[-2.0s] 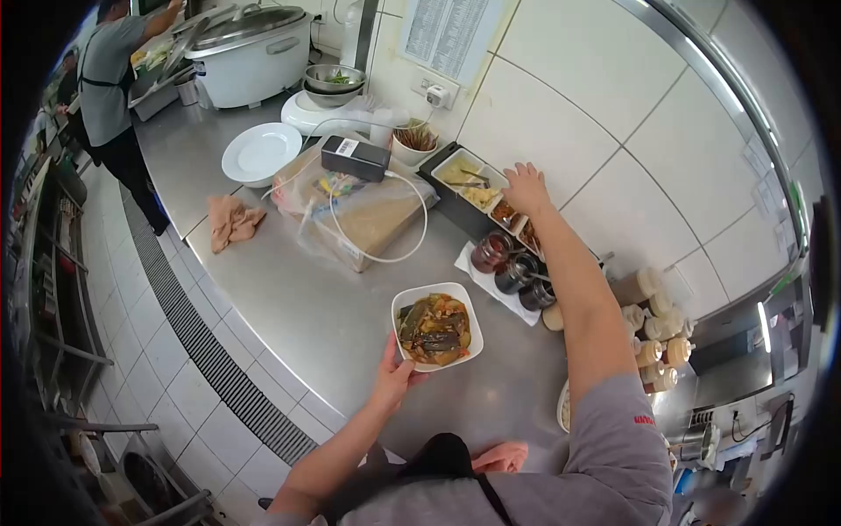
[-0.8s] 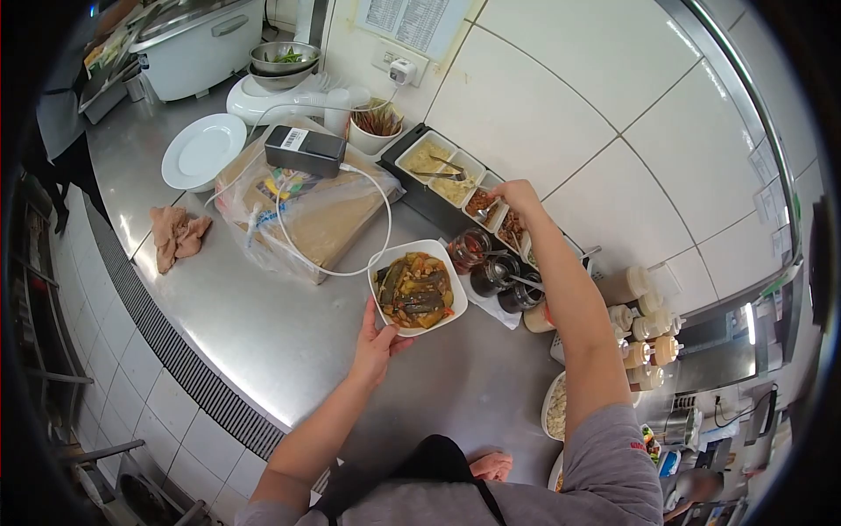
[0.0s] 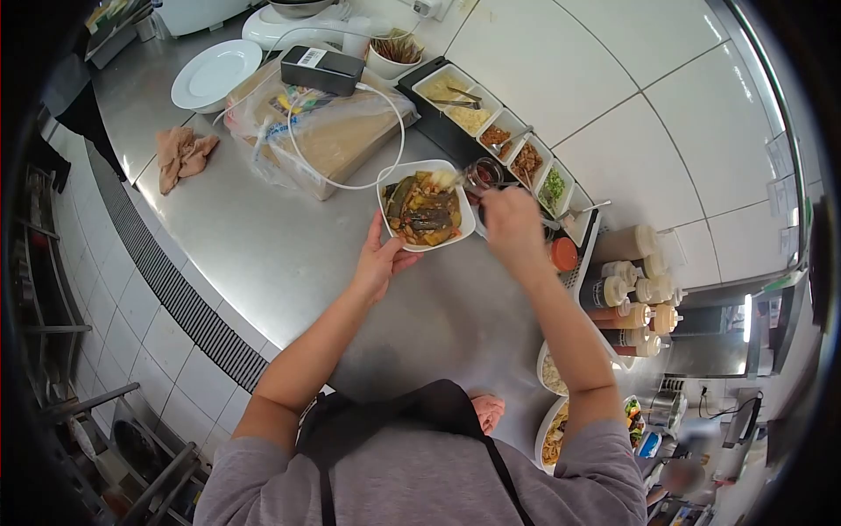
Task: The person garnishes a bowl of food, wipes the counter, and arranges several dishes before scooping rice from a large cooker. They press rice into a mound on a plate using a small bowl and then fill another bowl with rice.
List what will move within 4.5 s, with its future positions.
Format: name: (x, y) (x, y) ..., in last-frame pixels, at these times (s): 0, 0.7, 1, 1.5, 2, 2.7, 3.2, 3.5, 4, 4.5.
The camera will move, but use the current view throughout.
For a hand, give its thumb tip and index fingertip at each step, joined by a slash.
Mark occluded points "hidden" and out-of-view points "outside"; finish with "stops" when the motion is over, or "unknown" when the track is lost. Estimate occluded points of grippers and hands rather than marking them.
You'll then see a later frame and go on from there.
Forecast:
white square bowl of vegetable stew: (426, 205) (416, 243) (414, 263) (443, 239) (444, 236) (444, 237) (445, 237) (436, 243) (393, 297) (394, 304)
pink cleaning cloth: (488, 412) (488, 412) (488, 412) (488, 412) (488, 412) (488, 412) (488, 412) (488, 412) (468, 393) (467, 332)
small metal garnish spoon: (459, 183) (503, 140) (513, 140) stops
long metal sauce spoon: (534, 218) (534, 218) (534, 218) (494, 172) (516, 179) (480, 228) (508, 188) (519, 197) (536, 212) (536, 212)
left hand: (402, 239)/(382, 211) (382, 274)/(367, 241) (381, 298)/(367, 262) (416, 271)/(397, 239) (415, 267)/(400, 233) (415, 267)/(400, 234) (415, 266)/(401, 233) (406, 270)/(393, 238) (361, 341)/(347, 299) (360, 345)/(346, 304)
right hand: (492, 196)/(494, 194) (511, 105)/(515, 102) (589, 211)/(589, 208) (500, 161)/(501, 168) (556, 189)/(546, 187) (511, 223)/(504, 219) (541, 195)/(533, 194) (518, 216)/(534, 203) (503, 368)/(504, 369) (435, 274)/(433, 268)

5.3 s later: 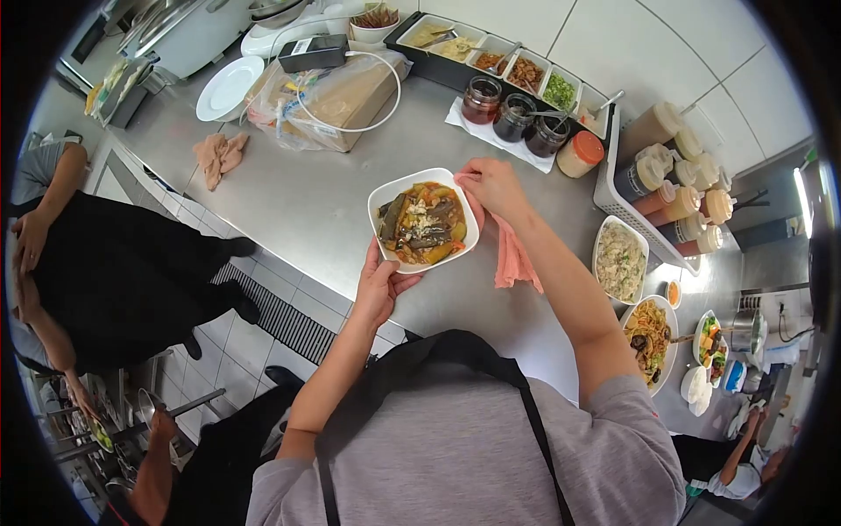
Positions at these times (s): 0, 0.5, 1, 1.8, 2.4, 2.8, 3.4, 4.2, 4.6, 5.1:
white square bowl of vegetable stew: (423, 221) (434, 208) (448, 197) (468, 190) (571, 300) (575, 347) (588, 333) stops
pink cleaning cloth: (510, 250) (525, 266) (481, 293) (439, 284) (500, 254) (523, 253) (471, 335) (572, 468) (553, 457) (479, 315)
left hand: (396, 264)/(381, 233) (424, 251)/(408, 225) (447, 288)/(439, 257) (428, 205)/(436, 197) (546, 206)/(561, 187) (585, 222)/(599, 211) (519, 341)/(540, 336) (600, 472)/(589, 472) (577, 453)/(581, 443) (511, 278)/(505, 256)
right hand: (461, 181)/(462, 179) (489, 224)/(490, 223) (510, 202)/(509, 195) (506, 217)/(493, 208) (598, 333)/(592, 318) (587, 386)/(588, 369) (600, 396)/(598, 384) (575, 484)/(587, 475) (576, 484)/(601, 473) (554, 435)/(561, 423)

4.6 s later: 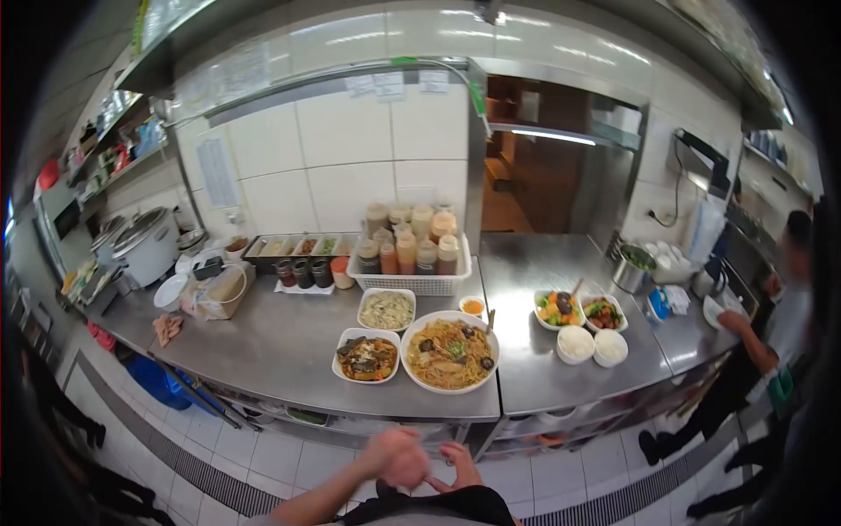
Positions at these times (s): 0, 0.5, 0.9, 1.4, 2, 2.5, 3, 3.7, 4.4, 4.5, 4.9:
pink cleaning cloth: (405, 466) (288, 366) (292, 357) stops
white bowl of mixed vegetables and tofu: (559, 309) (559, 309) (559, 309) (559, 309) (559, 309) (559, 303) (548, 264) stops
white bowl of meat with greens: (603, 313) (603, 313) (603, 313) (603, 313) (603, 313) (601, 303) (582, 265) stops
small round bowl of white rice: (574, 343) (574, 343) (574, 343) (574, 343) (574, 343) (574, 343) (574, 343) (578, 342) (562, 287) stops
small round bowl of white rice: (608, 347) (608, 347) (608, 347) (608, 347) (608, 347) (608, 347) (608, 347) (611, 347) (591, 284) stops
left hand: (405, 442)/(415, 438) (292, 336)/(283, 324) (347, 150)/(348, 135) (343, 101)/(344, 90) (539, 306)/(542, 301) (546, 310)/(546, 309) (538, 268)/(538, 269) (584, 360)/(569, 341) (566, 308)/(543, 289) (568, 322)/(548, 309) (552, 383)/(553, 374)
right hand: (432, 475)/(446, 450) (486, 489)/(487, 477) (487, 477)/(488, 478) (471, 525)/outside (640, 339)/(639, 339) (622, 311)/(616, 309) (601, 270)/(596, 269) (615, 365)/(629, 338) (598, 306)/(615, 282) (625, 303)/(649, 296) (610, 333)/(608, 330)

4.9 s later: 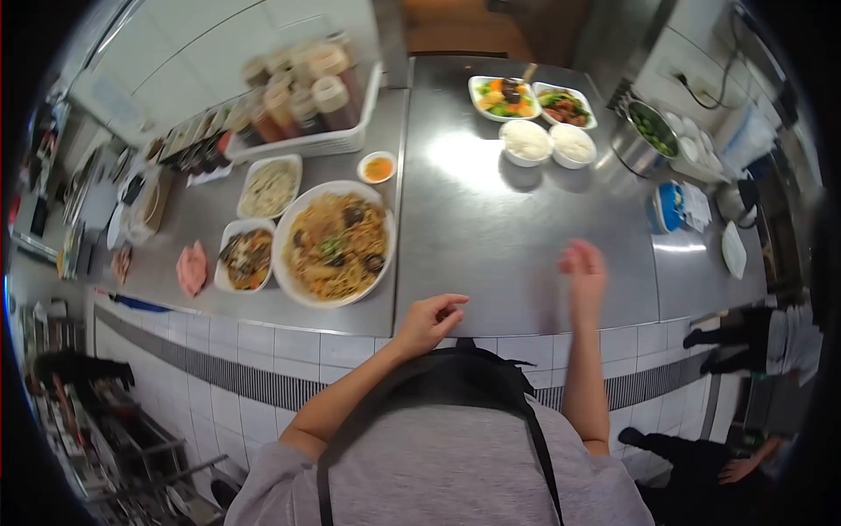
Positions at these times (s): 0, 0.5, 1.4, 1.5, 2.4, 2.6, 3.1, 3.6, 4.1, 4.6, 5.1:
white square bowl of vegetable stew: (246, 256) (254, 253) (450, 245) (464, 243) (476, 248) (476, 248) (476, 248) (468, 199) (469, 186) stops
large round bowl of fried noodles: (334, 245) (335, 245) (566, 249) (572, 248) (566, 232) (566, 232) (566, 232) (566, 232) (573, 246) (560, 238) (560, 238)
white square bowl of fried rice: (269, 188) (269, 188) (269, 188) (269, 188) (269, 189) (269, 188) (320, 238) (393, 280) (454, 270) stops
small dish of orange sauce: (377, 168) (377, 168) (377, 168) (377, 168) (370, 162) (378, 143) (391, 134) stops
left hand: (457, 315)/(463, 298) (213, 286)/(218, 276) (407, 267)/(406, 247) (422, 267)/(419, 246) (273, 208)/(271, 208) (273, 211)/(268, 206) (306, 275)/(305, 254) (359, 313)/(368, 283) (436, 316)/(429, 285) (442, 179)/(427, 140) (522, 160)/(502, 142)
right hand: (574, 250)/(573, 242) (374, 270)/(383, 254) (618, 241)/(617, 237) (621, 239)/(621, 235) (368, 181)/(369, 144) (377, 161)/(379, 124) (460, 274)/(459, 293) (489, 222)/(480, 225) (626, 282)/(625, 274) (624, 203)/(639, 191) (572, 158)/(595, 136)

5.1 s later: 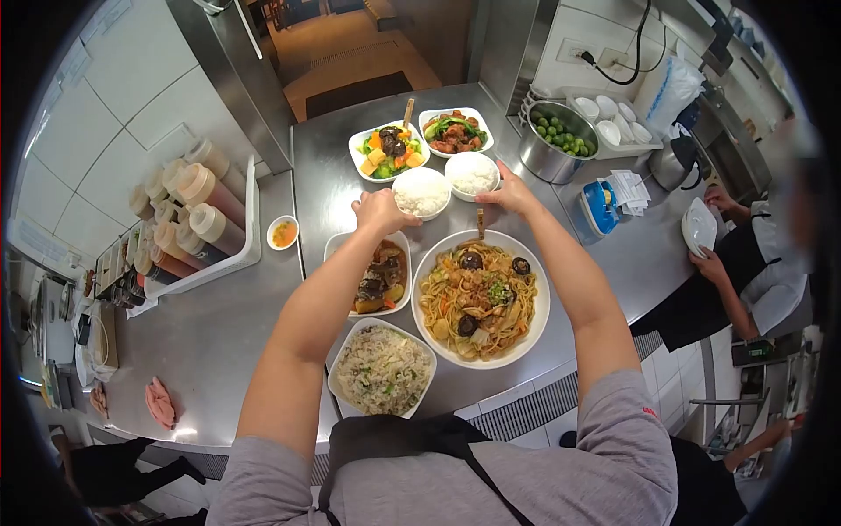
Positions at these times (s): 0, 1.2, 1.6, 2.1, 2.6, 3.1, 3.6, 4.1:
pink cleaning cloth: (160, 402) (160, 402) (160, 402) (160, 402) (160, 402) (157, 409) (131, 391) (131, 391)
small round bowl of white rice: (472, 175) (477, 158) stops
large round bowl of fried noodles: (481, 299) (480, 297) (461, 297) stops
wooden marker stick: (480, 224) (480, 224) (480, 224) (389, 235) (305, 193) hidden hidden hidden
left hand: (419, 226)/(394, 210) (315, 262)/(328, 263) (289, 281)/(300, 275) (243, 439)/(246, 425) (237, 454)/(251, 457) (210, 486)/(209, 480) (189, 509)/(190, 507) (234, 519)/(240, 521)
right hand: (475, 200)/(498, 161) (542, 264)/(533, 262) (481, 224)/(484, 206) (393, 213)/(395, 211) (331, 179)/(339, 194) (152, 415)/(143, 397) (106, 418)/(113, 416) (75, 386)/(80, 386)

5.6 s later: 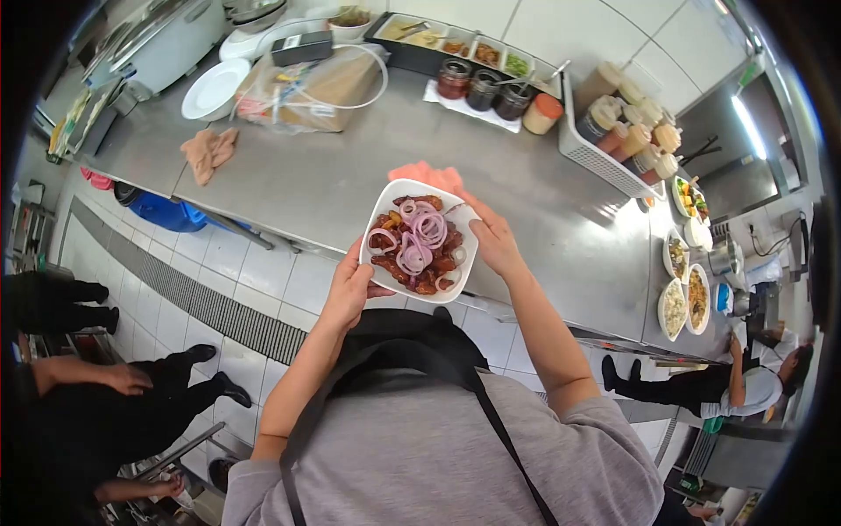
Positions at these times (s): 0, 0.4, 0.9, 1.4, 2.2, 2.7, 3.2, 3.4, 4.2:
pink cleaning cloth: (426, 176) (426, 176) (426, 176) (416, 173) (482, 178) (513, 168) (552, 218) (554, 229) (546, 167)
white square bowl of meat with onion rings: (419, 241) (453, 214) (427, 238) (402, 240) (480, 237) (518, 228) (547, 189) (533, 203) (580, 250)
left hand: (371, 264)/(378, 232) (446, 241)/(438, 210) (443, 273)/(424, 243) (420, 290)/(400, 259) (482, 260)/(476, 230) (499, 165)/(485, 154) (531, 197)/(536, 183) (540, 199)/(553, 188) (553, 189)/(555, 164)
right hand: (473, 220)/(457, 198) (523, 153)/(515, 158) (491, 160)/(482, 144) (434, 181)/(432, 170) (476, 165)/(466, 162) (583, 235)/(570, 238) (593, 227)/(585, 221) (591, 238)/(582, 231) (612, 280)/(603, 277)

